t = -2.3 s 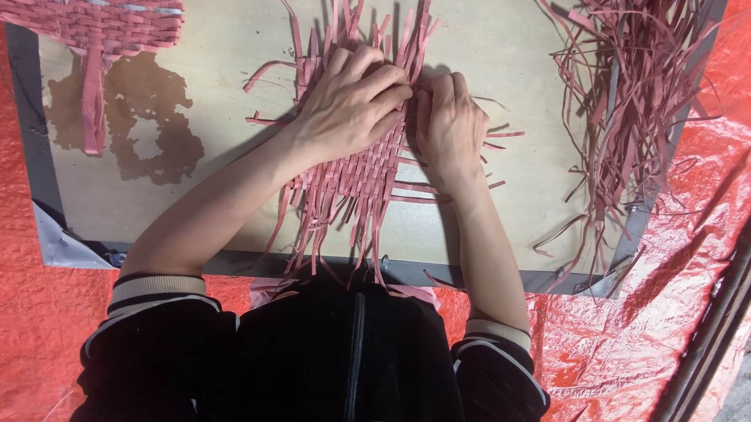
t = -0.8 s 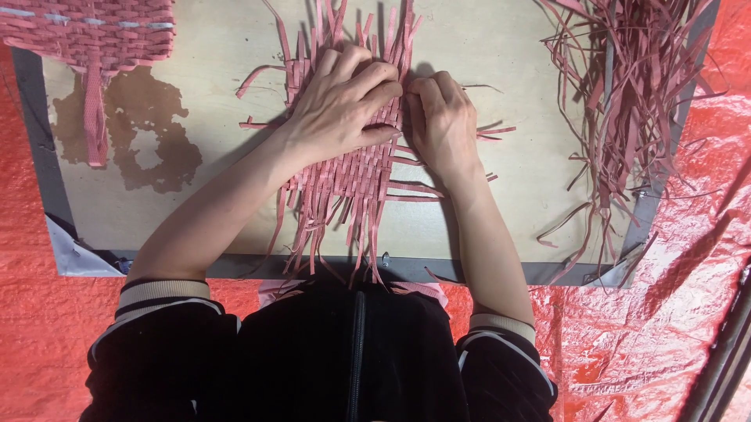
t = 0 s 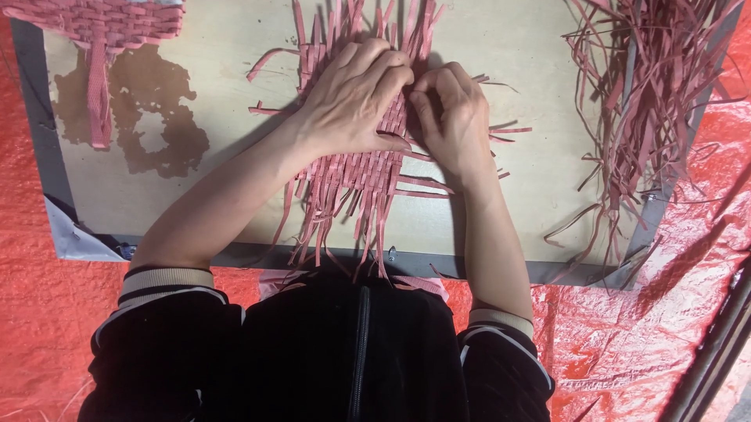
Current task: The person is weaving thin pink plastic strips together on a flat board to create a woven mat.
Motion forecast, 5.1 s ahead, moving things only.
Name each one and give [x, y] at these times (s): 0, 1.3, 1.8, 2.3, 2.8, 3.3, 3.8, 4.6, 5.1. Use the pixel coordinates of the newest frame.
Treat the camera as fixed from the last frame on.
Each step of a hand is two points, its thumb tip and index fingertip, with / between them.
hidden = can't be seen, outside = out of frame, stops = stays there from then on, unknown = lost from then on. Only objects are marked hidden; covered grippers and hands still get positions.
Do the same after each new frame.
left hand: [406, 151]/[402, 78] [414, 116]/[409, 96] [413, 111]/[410, 99] [428, 124]/[414, 94] [427, 134]/[413, 89] [428, 138]/[412, 95] [428, 137]/[420, 87] [419, 113]/[419, 96] [416, 108]/[421, 96]
right hand: [417, 91]/[420, 94] [436, 95]/[417, 86] [442, 109]/[417, 86] [431, 103]/[424, 87] [445, 106]/[427, 97] [433, 95]/[436, 90] [435, 100]/[431, 94] [439, 101]/[445, 95] [434, 96]/[442, 92]

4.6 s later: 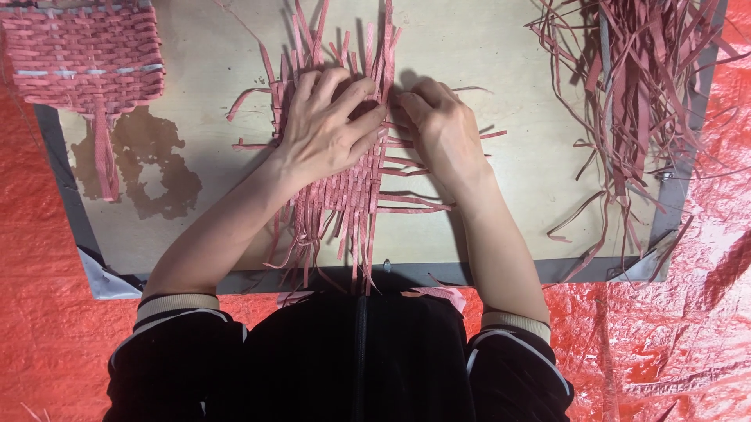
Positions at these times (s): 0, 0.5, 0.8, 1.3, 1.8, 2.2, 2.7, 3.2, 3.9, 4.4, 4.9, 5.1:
left hand: [381, 124]/[378, 108] [377, 120]/[380, 108] [380, 120]/[377, 108] [386, 121]/[379, 98] [379, 121]/[373, 96] [371, 121]/[365, 100] [371, 122]/[362, 94] [370, 126]/[356, 95] [371, 122]/[367, 99] [380, 128]/[373, 101] [384, 129]/[373, 100] [380, 127]/[368, 96]
right hand: [400, 110]/[403, 103] [397, 105]/[404, 100] [395, 107]/[404, 105] [395, 110]/[399, 112] [380, 133]/[382, 127] [388, 109]/[385, 103] [386, 109]/[377, 103] [389, 114]/[378, 107] [391, 110]/[390, 103] [394, 108]/[396, 107] [391, 108]/[392, 107] [389, 113]/[383, 102]

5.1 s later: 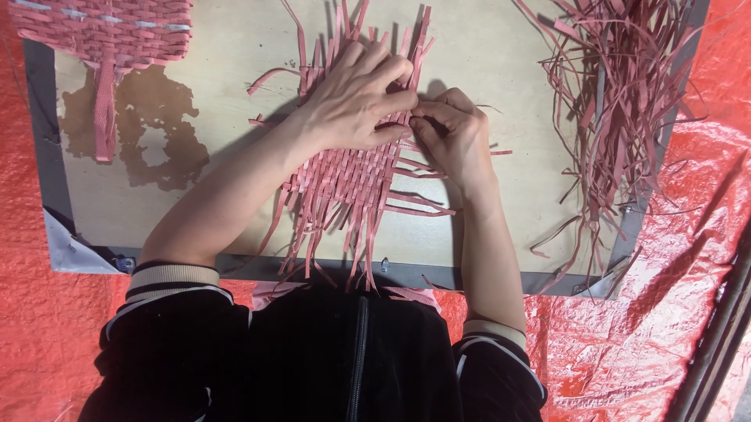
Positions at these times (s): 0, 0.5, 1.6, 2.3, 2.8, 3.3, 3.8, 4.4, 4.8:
partly woven pink mat: [350, 136] [348, 136] [335, 142] [329, 139] [330, 142] [331, 140] [331, 142] [329, 143] [339, 137]
left hand: [405, 131]/[401, 100] [404, 130]/[407, 94] [293, 95]/[313, 84] [315, 103]/[298, 61] [311, 106]/[297, 66] [315, 104]/[304, 69] [323, 115]/[308, 73] [356, 128]/[338, 86] [391, 171]/[402, 103]
right hand: [417, 119]/[413, 108] [409, 120]/[404, 108] [386, 153]/[400, 118] [370, 178]/[393, 121] [370, 179]/[394, 113] [368, 180]/[397, 108] [377, 171]/[373, 91] [376, 156]/[382, 96] [417, 106]/[411, 90]

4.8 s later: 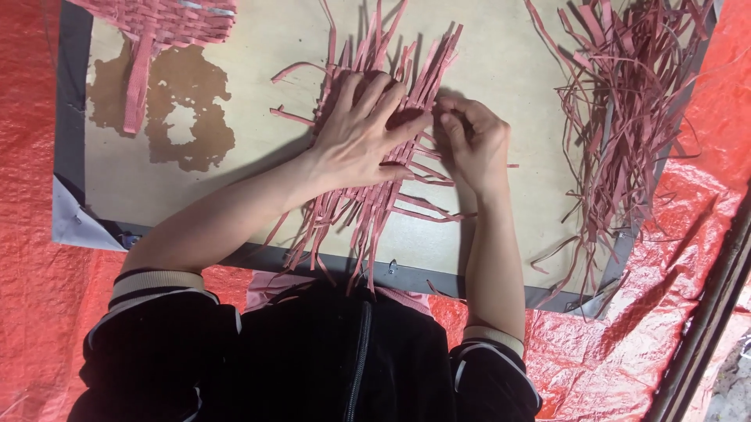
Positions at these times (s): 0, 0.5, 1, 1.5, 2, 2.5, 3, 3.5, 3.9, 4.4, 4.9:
left hand: [410, 176]/[432, 112] [411, 174]/[431, 117] [410, 173]/[429, 118] [410, 172]/[429, 118] [412, 173]/[430, 117] [410, 173]/[429, 117] [411, 171]/[428, 121] [406, 170]/[416, 106] [407, 167]/[413, 101] [408, 166]/[416, 98] [408, 169]/[423, 105]
right hand: [446, 115]/[442, 100] [448, 88]/[438, 82] [457, 85]/[433, 58] [466, 56]/[473, 28] [451, 85]/[458, 82] [446, 100]/[441, 90] [444, 106]/[434, 100] [443, 109]/[438, 99] [444, 112]/[436, 104] [446, 127]/[426, 119] [437, 117]/[431, 105]

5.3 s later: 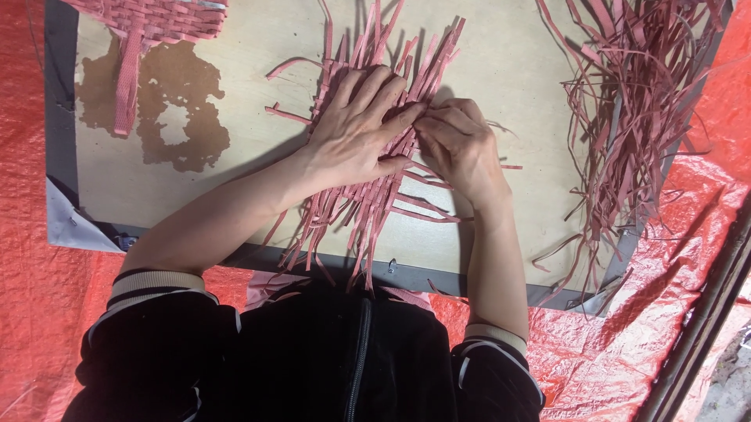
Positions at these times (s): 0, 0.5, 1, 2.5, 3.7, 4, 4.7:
left hand: [410, 165]/[417, 103] [406, 166]/[413, 100] [408, 162]/[412, 94] [411, 164]/[422, 100] [410, 166]/[422, 100] [412, 162]/[435, 119] [403, 143]/[429, 123]
right hand: [417, 130]/[418, 122] [438, 113]/[434, 108] [430, 120]/[421, 109] [431, 118]/[421, 110] [440, 108]/[433, 107] [441, 98]/[440, 99] [421, 162]/[422, 143]

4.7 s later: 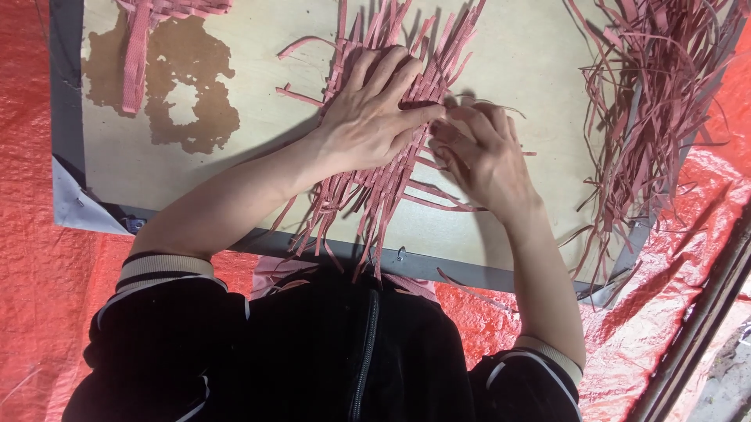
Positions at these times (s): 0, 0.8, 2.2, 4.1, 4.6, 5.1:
bunch of loose pink strips: [654, 108] [654, 108] [654, 108] hidden [665, 56] [666, 83]
right hand: [433, 147]/[435, 126] [419, 159]/[422, 141] [475, 289]/[480, 291] unknown

